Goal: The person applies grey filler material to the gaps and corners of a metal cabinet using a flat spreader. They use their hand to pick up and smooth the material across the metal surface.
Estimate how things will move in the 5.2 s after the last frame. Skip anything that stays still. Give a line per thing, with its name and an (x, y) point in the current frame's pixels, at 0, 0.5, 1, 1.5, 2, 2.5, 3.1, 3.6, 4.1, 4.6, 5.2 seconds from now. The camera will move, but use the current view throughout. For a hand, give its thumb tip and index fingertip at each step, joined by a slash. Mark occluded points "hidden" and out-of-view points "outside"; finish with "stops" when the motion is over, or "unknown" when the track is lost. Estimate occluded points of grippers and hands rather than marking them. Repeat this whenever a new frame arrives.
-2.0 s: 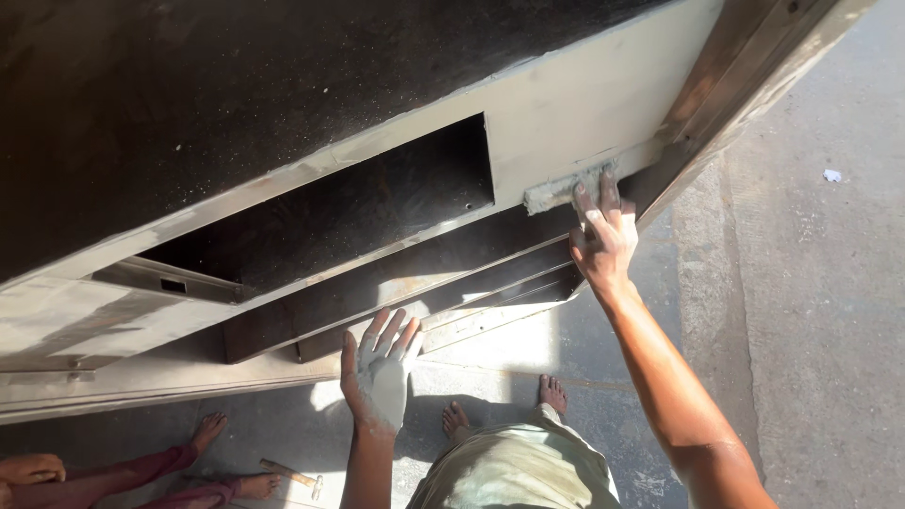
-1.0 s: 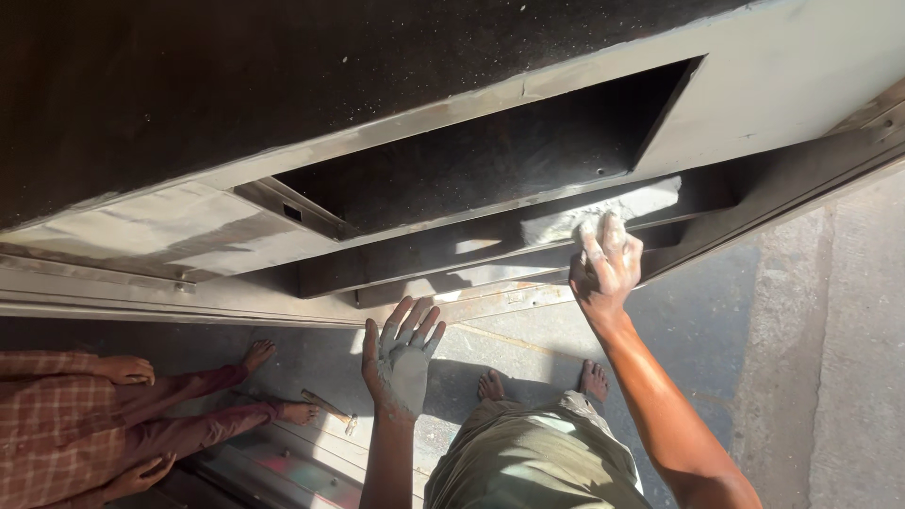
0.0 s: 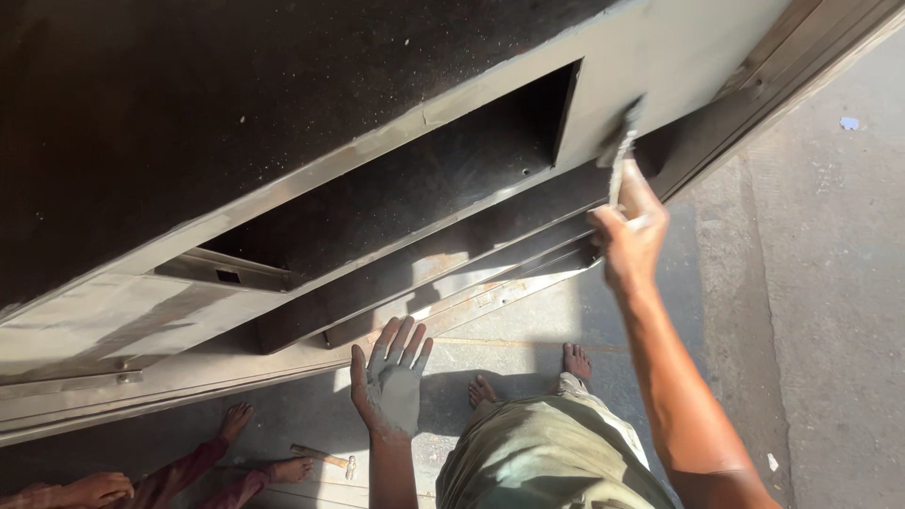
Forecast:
flat metal putty spreader: (622, 153) (443, 379) (425, 320) (486, 330) (586, 135) (528, 190) (633, 123) (395, 369) (407, 348) (400, 345) (514, 210)
lump of grey filler putty: (397, 394) (392, 372) (393, 325) (436, 312) (422, 321) (383, 354) (361, 375) (352, 377) (338, 380) (266, 478) (360, 381)
left hand: (352, 347)/(397, 319) (358, 316)/(414, 294) (359, 375)/(344, 253) (372, 275)/(418, 212) (340, 288)/(421, 231) (296, 331)/(371, 267) (283, 344)/(356, 292) (310, 363)/(338, 308) (296, 404)/(292, 286) outside/(164, 399) (272, 368)/(322, 292)
right hand: (599, 207)/(624, 153) (481, 406)/(429, 374) (464, 397)/(423, 318) (528, 376)/(482, 335) (588, 199)/(572, 156) (525, 218)/(510, 193) (612, 187)/(641, 129) (443, 409)/(389, 366) (457, 433)/(414, 347) (462, 386)/(399, 349) (541, 290)/(528, 211)

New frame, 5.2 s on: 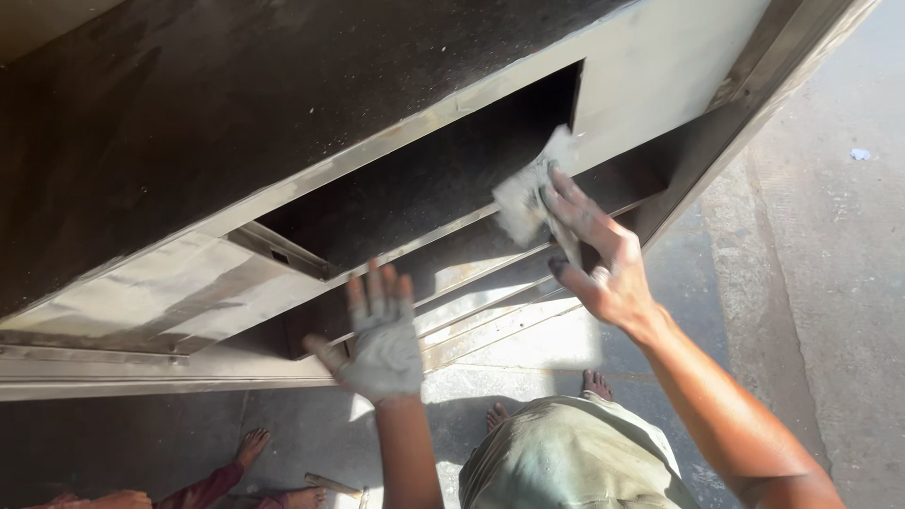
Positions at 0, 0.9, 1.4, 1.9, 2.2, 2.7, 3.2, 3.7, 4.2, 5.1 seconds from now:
flat metal putty spreader: (539, 192) (567, 248) (566, 192) (536, 209) (536, 215) (578, 184) (480, 352) (487, 305) (598, 140) (500, 346)
lump of grey filler putty: (386, 358) (409, 305) (390, 372) (370, 382) (376, 377) (399, 359) (455, 344) (457, 300) (420, 312) (474, 345)
left hand: (306, 340)/(355, 272) (337, 264)/(397, 212) (321, 339)/(369, 291) (301, 348)/(351, 300) (307, 341)/(359, 296) (335, 319)/(387, 277) (438, 276)/(479, 277) (449, 325)/(417, 217) (333, 276)/(400, 216) (414, 314)/(399, 236)
right hand: (562, 270)/(552, 193) (585, 310)/(564, 257) (564, 235)/(554, 201) (528, 241)/(524, 217) (534, 257)/(525, 222) (578, 235)/(566, 188) (534, 379)/(502, 361) (531, 364)/(485, 312) (598, 223)/(591, 157) (553, 396)/(500, 356)

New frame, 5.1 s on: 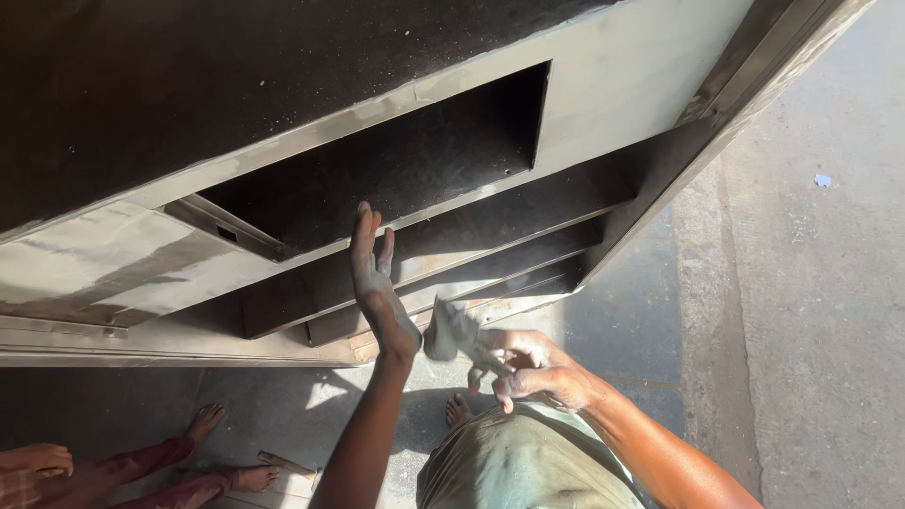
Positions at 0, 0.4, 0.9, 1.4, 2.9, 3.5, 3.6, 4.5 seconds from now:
flat metal putty spreader: (464, 336) (446, 314) (506, 194) (431, 270) (435, 239) (550, 208) (571, 204) (375, 432)
lump of grey filler putty: (438, 334) (385, 309) (339, 336) (313, 371) (256, 436) (270, 433) (266, 432) (296, 390)
left hand: (376, 297)/(371, 218) (293, 301)/(345, 226) (255, 311)/(321, 247) (245, 362)/(284, 304) (184, 416)/(237, 357) (195, 414)/(252, 353) (191, 415)/(248, 351) (233, 355)/(287, 313)
right hand: (512, 389)/(464, 347) (459, 362)/(434, 301) (512, 253)/(491, 200) (458, 326)/(429, 278) (413, 292)/(434, 242) (521, 242)/(550, 200) (549, 240)/(572, 197) (435, 449)/(385, 439)

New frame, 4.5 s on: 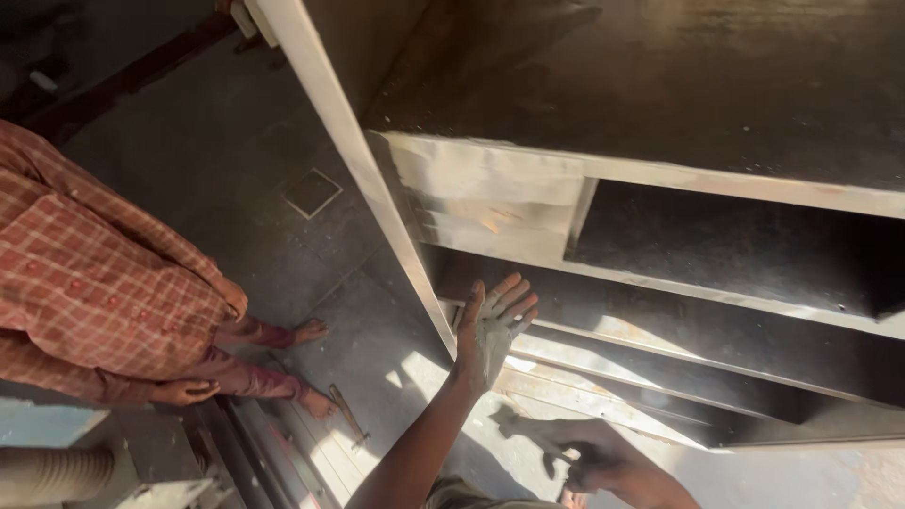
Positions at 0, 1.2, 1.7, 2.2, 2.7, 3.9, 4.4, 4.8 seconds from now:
flat metal putty spreader: (534, 430) hidden (663, 229) (628, 213) (552, 178) (472, 255) (388, 388) (530, 169)
lump of grey filler putty: (493, 346) hidden hidden (336, 377) (313, 370) (270, 346) (372, 317) (345, 335)
right hand: (589, 488)/(541, 443) (532, 291)/(554, 233) (618, 292)/(640, 239) (586, 272)/(600, 214) (518, 246)/(524, 186) (453, 299)/(459, 258) (401, 435)/(417, 393) (510, 241)/(500, 174)

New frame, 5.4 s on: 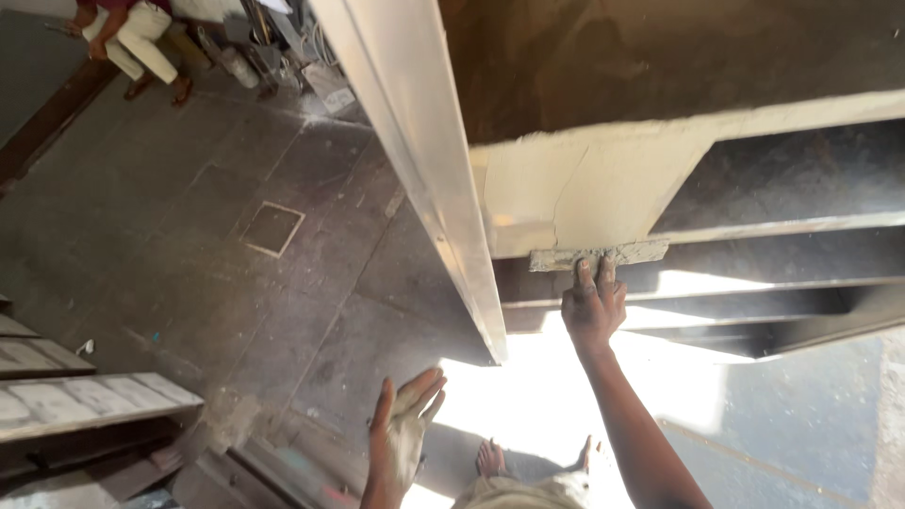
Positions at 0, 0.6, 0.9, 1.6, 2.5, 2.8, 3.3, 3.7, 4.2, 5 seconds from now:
flat metal putty spreader: (598, 259) (557, 437) (602, 179) (577, 267) (626, 267) (675, 247) (704, 270) (687, 269) (573, 277) (801, 199)
lump of grey filler putty: (406, 443) (480, 390) (440, 429) (340, 448) (384, 450) (411, 449) (425, 451) (432, 433) (390, 441) (481, 410)
left hand: (388, 385)/(433, 373) (444, 337)/(512, 323) (407, 371)/(465, 355) (303, 399)/(359, 380) (349, 399)/(400, 387) (378, 397)/(425, 385) (395, 390)/(441, 377) (394, 381)/(443, 362) (351, 387)/(404, 364) (464, 352)/(510, 347)
right hand: (584, 286)/(584, 258) (585, 477)/(571, 445) (591, 269)/(572, 201) (567, 307)/(568, 269) (616, 302)/(619, 267) (656, 280)/(662, 248) (681, 296)/(695, 266) (659, 298)/(672, 266) (552, 291)/(555, 275) (747, 282)/(763, 220)

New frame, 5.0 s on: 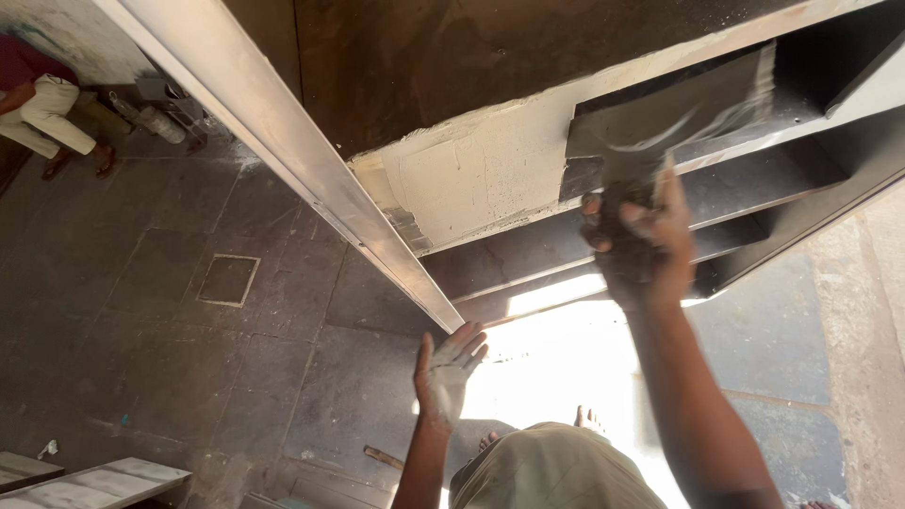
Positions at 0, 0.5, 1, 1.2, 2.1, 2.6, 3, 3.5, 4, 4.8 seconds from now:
flat metal putty spreader: (653, 139) (722, 175) (840, 182) (872, 11) (442, 383) (432, 323) (480, 341) (465, 356) (426, 377) (599, 92)
lump of grey filler putty: (448, 387) (494, 355) (481, 335) (485, 368) (420, 389) (366, 385) (354, 389) (352, 393) (349, 398) (398, 356)
left hand: (422, 337)/(467, 325) (465, 296)/(522, 285) (402, 285)/(485, 223) (414, 327)/(484, 277) (407, 322)/(437, 309) (280, 378)/(340, 289) (290, 370)/(367, 286) (292, 359)/(297, 282) (325, 450)/(299, 306) (297, 335)/(372, 262)
right hand: (626, 216)/(633, 162) (699, 250)/(696, 202) (838, 257)/(801, 239) outside (498, 422)/(456, 398) (493, 378)/(441, 343) (538, 408)/(483, 352) (517, 403)/(462, 361) (466, 425)/(430, 368) (599, 190)/(587, 105)

